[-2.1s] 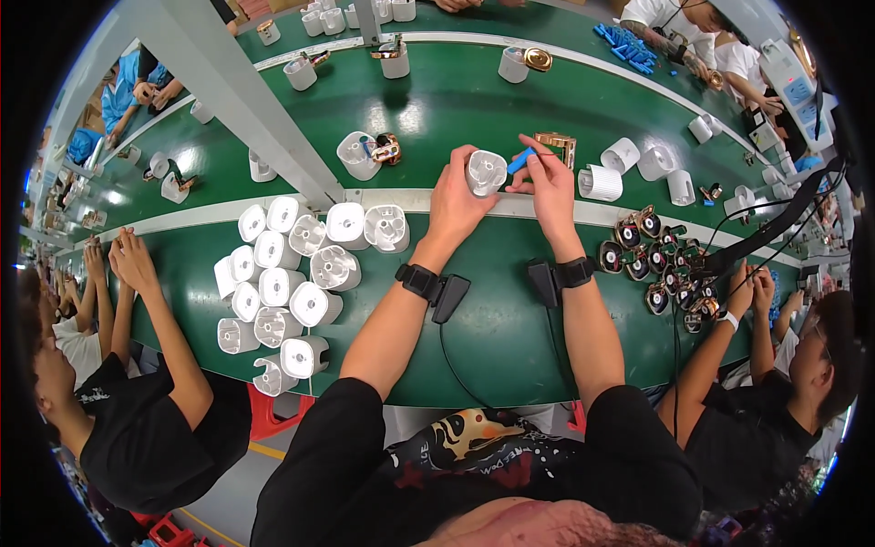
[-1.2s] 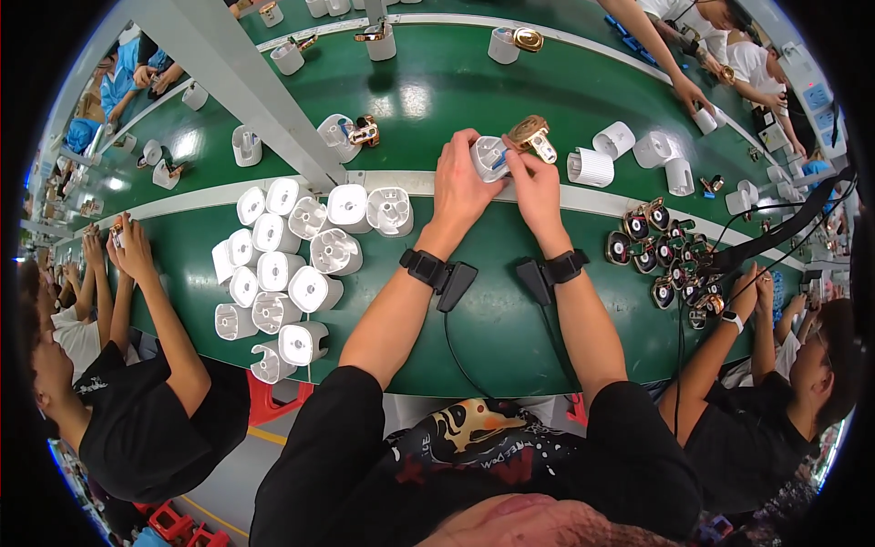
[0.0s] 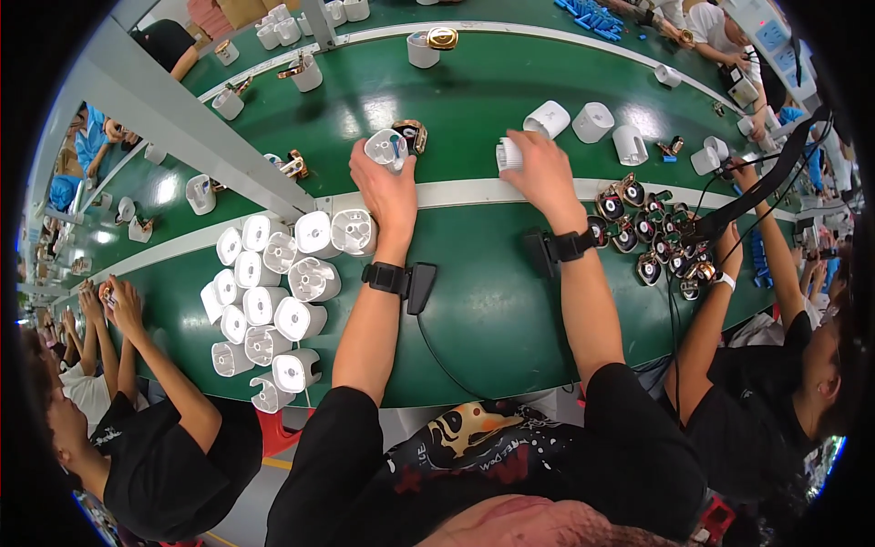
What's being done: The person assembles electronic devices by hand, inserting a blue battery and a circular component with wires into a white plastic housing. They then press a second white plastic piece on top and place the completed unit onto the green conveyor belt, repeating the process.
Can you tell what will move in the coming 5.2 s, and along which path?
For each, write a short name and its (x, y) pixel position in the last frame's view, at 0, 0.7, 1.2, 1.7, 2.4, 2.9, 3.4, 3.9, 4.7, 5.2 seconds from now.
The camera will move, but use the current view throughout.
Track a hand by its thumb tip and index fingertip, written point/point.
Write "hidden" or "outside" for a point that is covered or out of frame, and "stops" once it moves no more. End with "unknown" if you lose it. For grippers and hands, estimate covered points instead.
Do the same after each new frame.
white plastic housing: (386, 149) (231, 194) stops
gold speaker assembly with blue battery: (409, 135) (331, 166) stops
white plastic housing: (510, 155) (276, 244) (233, 262) (238, 270) stops
white plastic housing: (547, 120) (547, 120) (547, 120) (493, 119) (284, 249) stops
white plastic housing: (592, 122) (592, 122) (592, 122) (592, 122) (592, 122) (468, 118) (319, 219) (334, 226) stops
white plastic housing: (629, 144) (629, 144) (629, 144) (629, 144) (629, 144) (629, 144) (629, 144) (538, 130) (245, 221) (279, 224)
gold speaker assembly with blue battery: (670, 148) (670, 148) (670, 148) (670, 148) (670, 148) (670, 148) (670, 148) (670, 148) (670, 148) (591, 135)
left hand: (412, 160)/(370, 141) (477, 185)/(477, 177) (478, 188)/(478, 178) (479, 183)/(480, 177) (472, 185)/(473, 179) (478, 184)/(478, 178) stops
right hand: (498, 160)/(510, 136) (304, 254)/(297, 198) (256, 275)/(243, 226) (504, 127)/(486, 97) (433, 141)/(430, 104) (479, 134)/(467, 79) (351, 240)/(317, 169) (533, 137)/(554, 103) (285, 230)/(244, 158) (583, 128)/(603, 105)

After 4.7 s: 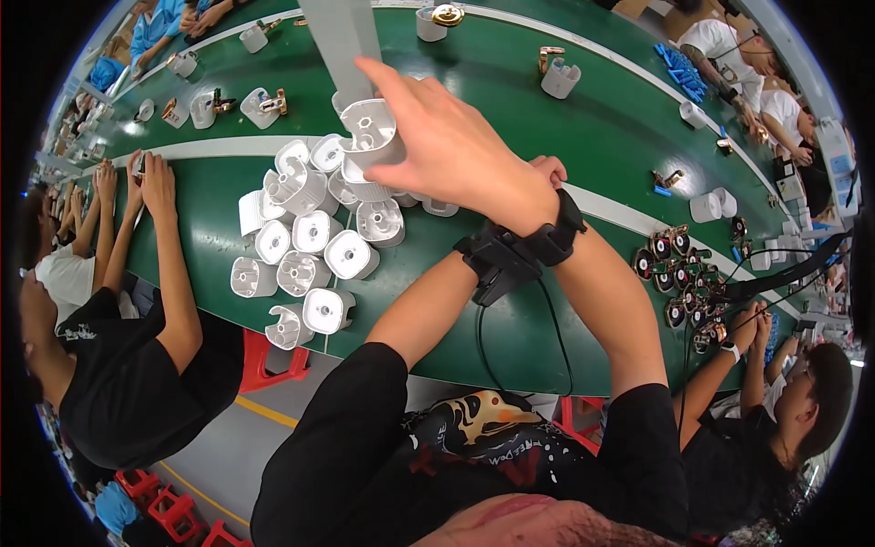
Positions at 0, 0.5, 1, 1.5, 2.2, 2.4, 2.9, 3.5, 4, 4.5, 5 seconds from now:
white plastic housing: (370, 133) (384, 153) stops
gold speaker assembly with blue battery: (666, 181) (653, 173) (647, 170) (585, 170) (592, 157) (595, 156) (602, 152) (619, 162) (620, 163) (602, 164) (593, 173)
white plastic housing: (704, 208) (704, 208) (704, 208) (704, 208) (704, 208) (704, 208) (710, 171) (586, 173) (595, 175) (596, 174) (608, 178)
left hand: (558, 184)/(560, 175) (553, 183)/(555, 177) (556, 183)/(559, 176) (567, 183)/(566, 169) (584, 161)/(582, 144) (647, 172)/(649, 149) (659, 173)/(657, 129) (544, 181)/(534, 146) (555, 194)/(555, 147) (562, 193)/(547, 150) (565, 192)/(555, 150)
right hand: (382, 160)/(370, 68) (647, 163)/(670, 149) (632, 172)/(671, 162) (604, 181)/(587, 179) (606, 173)/(590, 163) (604, 170)/(590, 156) (596, 170)/(585, 159) (594, 172)/(588, 158) (595, 175)/(587, 162) (571, 172)/(565, 155) (586, 168)/(564, 150)

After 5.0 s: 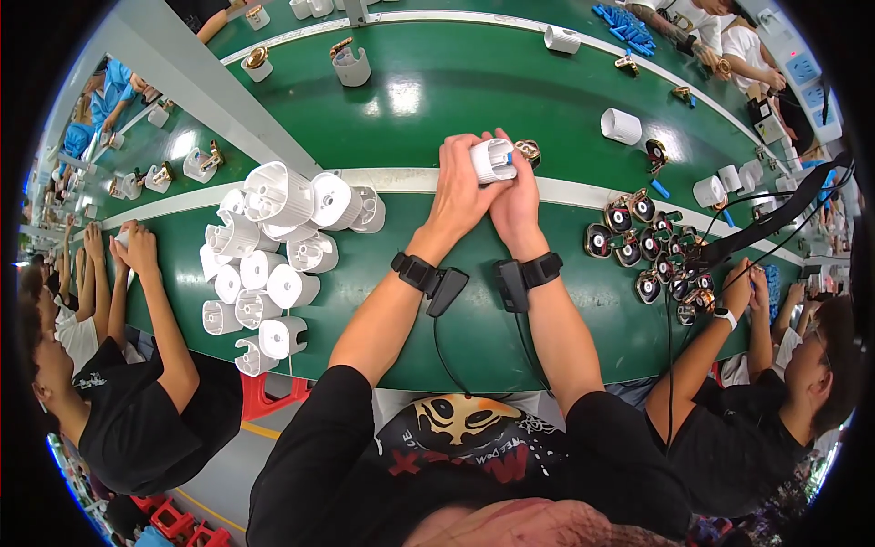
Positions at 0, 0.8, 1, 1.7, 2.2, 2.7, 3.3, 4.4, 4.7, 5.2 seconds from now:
gold speaker assembly with blue battery: (526, 152) (511, 139) (441, 107) (286, 124) stops
white plastic housing: (494, 160) (467, 133) (418, 128) (361, 139) stops
white plastic housing: (621, 126) (621, 126) (604, 118) (481, 163) (492, 162) (463, 148) (477, 155) (472, 152) (465, 146) (498, 160)
gold speaker assembly with blue battery: (655, 153) (655, 153) (655, 153) (627, 143) (617, 140) (564, 139) (570, 134) (536, 133) (523, 132) (540, 157)
left hand: (501, 179)/(478, 138) (467, 157)/(431, 123) (441, 149)/(397, 125) (509, 179)/(482, 132) (516, 182)/(491, 136) (497, 162)/(462, 126) (490, 173)/(470, 128) (495, 169)/(471, 131) (490, 161)/(462, 127) (505, 178)/(485, 137)
right hand: (518, 149)/(494, 134) (507, 156)/(495, 156) (576, 127)/(589, 107) (605, 150)/(613, 140) (609, 131)/(602, 133) (541, 141)/(536, 128) (514, 142)/(518, 127) (496, 157)/(497, 140) (489, 150)/(483, 134) (514, 146)/(492, 130)

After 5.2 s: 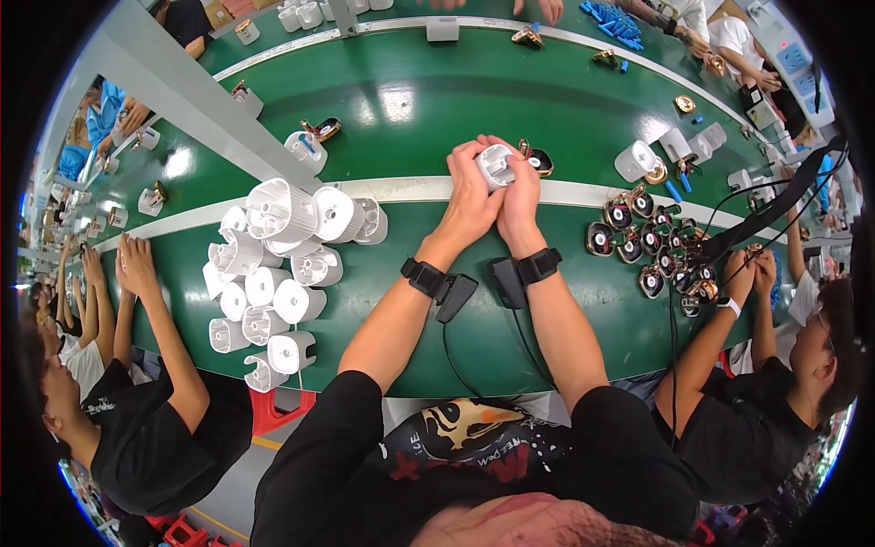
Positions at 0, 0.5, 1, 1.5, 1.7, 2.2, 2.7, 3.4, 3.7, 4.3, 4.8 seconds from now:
white plastic housing: (496, 165) (413, 137) (387, 147) stops
gold speaker assembly with blue battery: (537, 160) (444, 125) (412, 125) stops
white plastic housing: (634, 160) (634, 160) (519, 160) (511, 172) (503, 169) (509, 169) (491, 159) (488, 160) (486, 160) (479, 157) (520, 164)
gold speaker assembly with blue battery: (655, 171) (655, 171) (655, 171) (627, 165) (620, 155) (556, 147) (567, 144) (564, 143) (546, 139) (539, 149) (565, 179)
left hand: (502, 183)/(481, 143) (441, 153)/(393, 128) (515, 186)/(487, 129) (515, 199)/(509, 148) (505, 198)/(506, 154) (514, 195)/(509, 165) (510, 187)/(480, 142) (486, 176)/(474, 135) (486, 176)/(478, 136) (486, 168)/(469, 134) (514, 181)/(497, 135)
right hand: (510, 150)/(487, 135) (548, 154)/(560, 140) (534, 151)/(541, 138) (645, 171)/(645, 167) (643, 159)/(645, 159) (571, 140)/(557, 126) (536, 147)/(528, 137) (520, 155)/(516, 147) (508, 160)/(504, 149) (489, 164)/(487, 147) (528, 153)/(505, 131)

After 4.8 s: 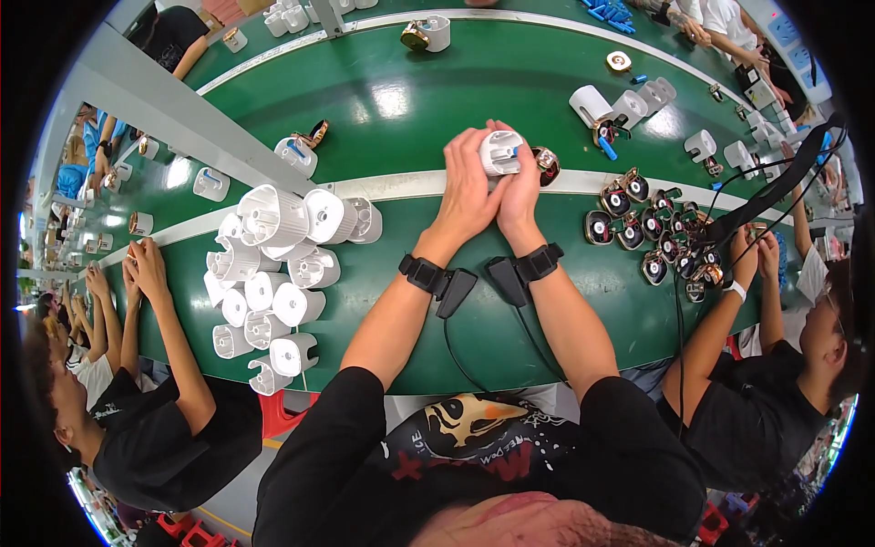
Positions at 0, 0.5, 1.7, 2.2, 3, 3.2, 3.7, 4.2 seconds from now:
white plastic housing: (500, 153) (495, 157) (392, 140) stops
gold speaker assembly with blue battery: (544, 164) (536, 158) (379, 115) stops
gold speaker assembly with blue battery: (607, 130) (607, 130) (501, 147) (534, 159) (613, 167) (617, 171) (601, 165) (577, 162)
white plastic housing: (591, 105) (591, 105) (591, 105) (591, 105) (591, 105) (572, 109) (531, 165) (511, 166)
left hand: (506, 173)/(485, 128) (498, 181)/(486, 137) (468, 150)/(457, 135) (493, 165)/(487, 154) (492, 120)/(500, 93) (504, 106)/(522, 83) (491, 184)/(461, 139) (507, 191)/(480, 145)
right hand: (518, 144)/(494, 124) (515, 147)/(492, 136) (498, 149)/(488, 144) (514, 142)/(490, 134) (555, 138)/(542, 131) (554, 137)/(539, 130) (532, 135)/(525, 121) (518, 141)/(521, 131)

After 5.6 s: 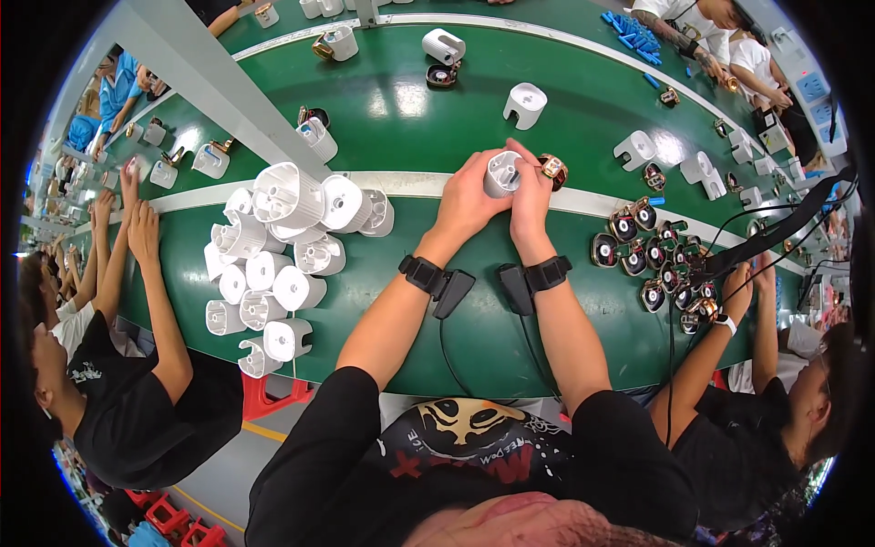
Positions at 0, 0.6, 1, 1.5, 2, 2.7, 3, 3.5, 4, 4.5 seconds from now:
gold speaker assembly with blue battery: (552, 170) (448, 126) (432, 125) stops
white plastic housing: (503, 172) (414, 136) (395, 141) stops
white plastic housing: (524, 105) (524, 105) (514, 105) (510, 173) (505, 172) (508, 160) (517, 162) (506, 162) (527, 168) (526, 169)
gold speaker assembly with blue battery: (654, 176) (654, 176) (654, 176) (654, 176) (650, 143) (590, 145) (580, 155) (561, 159) (568, 169) (567, 165)
left hand: (517, 194)/(504, 154) (452, 153)/(416, 124) (490, 157)/(446, 118) (526, 184)/(499, 141) (522, 184)/(499, 146) (511, 179)/(500, 140) (513, 181)/(504, 139) (512, 179)/(494, 140) (520, 180)/(497, 138) (517, 192)/(511, 149)
right hand: (521, 157)/(511, 144) (491, 157)/(494, 146) (511, 120)/(526, 103) (645, 175)/(660, 182) (632, 150)/(634, 148) (546, 151)/(549, 142) (536, 156)/(539, 143) (518, 162)/(516, 149) (521, 158)/(505, 141) (533, 159)/(513, 150)

